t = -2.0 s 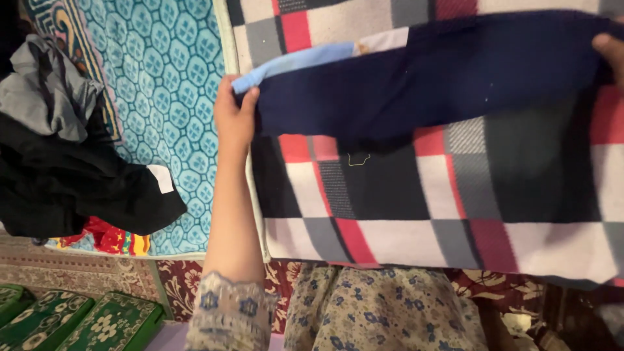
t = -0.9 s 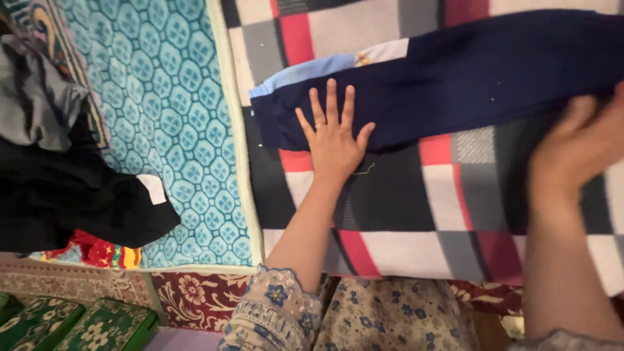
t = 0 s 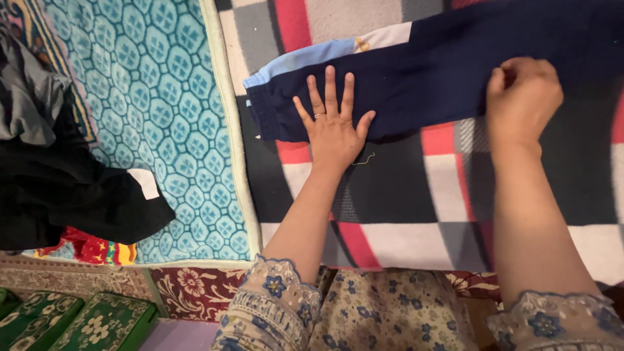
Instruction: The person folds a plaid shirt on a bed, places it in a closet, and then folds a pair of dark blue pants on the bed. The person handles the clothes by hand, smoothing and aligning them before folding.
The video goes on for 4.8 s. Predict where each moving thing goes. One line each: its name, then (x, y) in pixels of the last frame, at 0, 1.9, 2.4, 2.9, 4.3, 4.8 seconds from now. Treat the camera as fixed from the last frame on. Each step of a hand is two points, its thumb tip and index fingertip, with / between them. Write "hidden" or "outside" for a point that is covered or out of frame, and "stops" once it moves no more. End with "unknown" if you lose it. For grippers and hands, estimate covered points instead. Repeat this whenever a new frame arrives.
dark blue pants: (434, 73) (434, 73) (435, 71) (432, 74) (433, 87) (433, 83)
left hand: (374, 114)/(350, 75) (303, 101)/(269, 68) (296, 92)/(283, 63) (265, 126)/(271, 122) (322, 94)/(293, 60) (365, 28)/(358, 26)

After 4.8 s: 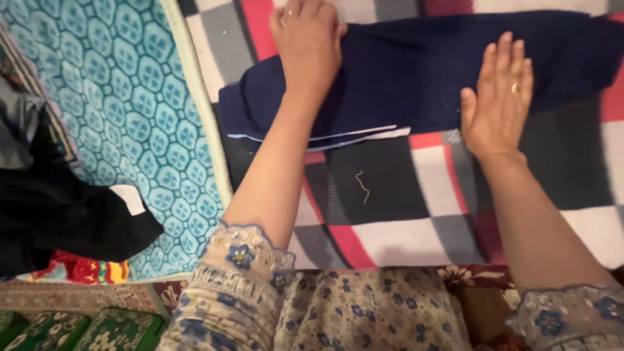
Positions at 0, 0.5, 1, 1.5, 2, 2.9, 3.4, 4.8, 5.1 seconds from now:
loose yellow thread: (363, 187) (363, 187) (363, 187) (363, 187) (363, 187) (363, 187) (363, 187) (363, 187) (373, 100)
left hand: (344, 26)/(336, 24) (368, 100)/(330, 61) (368, 99)/(331, 63) (374, 95)/(338, 58) (372, 131)/(350, 93) (410, 239)/(436, 217) (383, 113)/(372, 76) (271, 105)/(238, 103) (278, 105)/(240, 99)
right hand: (465, 87)/(494, 45) (456, 132)/(497, 104) (453, 113)/(460, 112) (453, 107)/(457, 107) (366, 169)/(367, 170) (502, 276)/(498, 269) (380, 107)/(393, 65) (578, 50)/(603, 18) (370, 95)/(381, 80)

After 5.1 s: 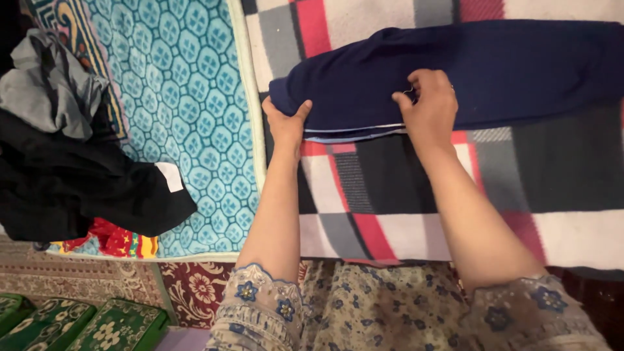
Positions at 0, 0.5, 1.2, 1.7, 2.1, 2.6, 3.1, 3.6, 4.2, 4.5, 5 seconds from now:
dark blue pants: (453, 76) (446, 79) (444, 76) (447, 84) (446, 86) (403, 88) (408, 86) (413, 83) (414, 87) (419, 88) (372, 84)
loose yellow thread: (409, 92) (371, 202) (366, 206) stops
left hand: (310, 103)/(275, 95) (313, 102)/(282, 92) (306, 100)/(289, 96) (306, 107)/(299, 102) (310, 110)/(302, 102) (311, 110)/(304, 102) stops
right hand: (398, 97)/(410, 83) (392, 193)/(383, 188) (331, 146)/(344, 103) (575, 64)/(602, 77) unknown

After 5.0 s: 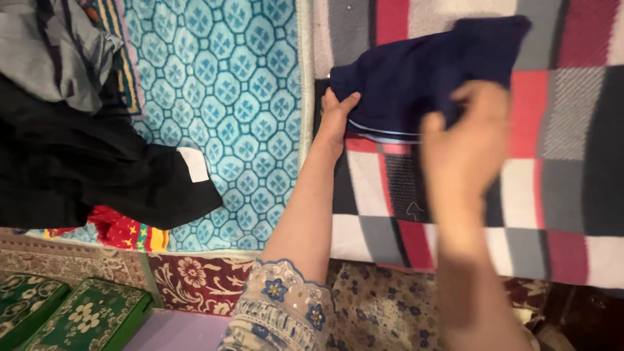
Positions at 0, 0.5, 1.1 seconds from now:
dark blue pants: (439, 78) (408, 82) (508, 84)
left hand: (356, 95)/(345, 88) (304, 63)/(343, 69) (361, 95)/(324, 82)
right hand: (441, 122)/(457, 101) (353, 106)/(358, 102) (615, 99)/outside

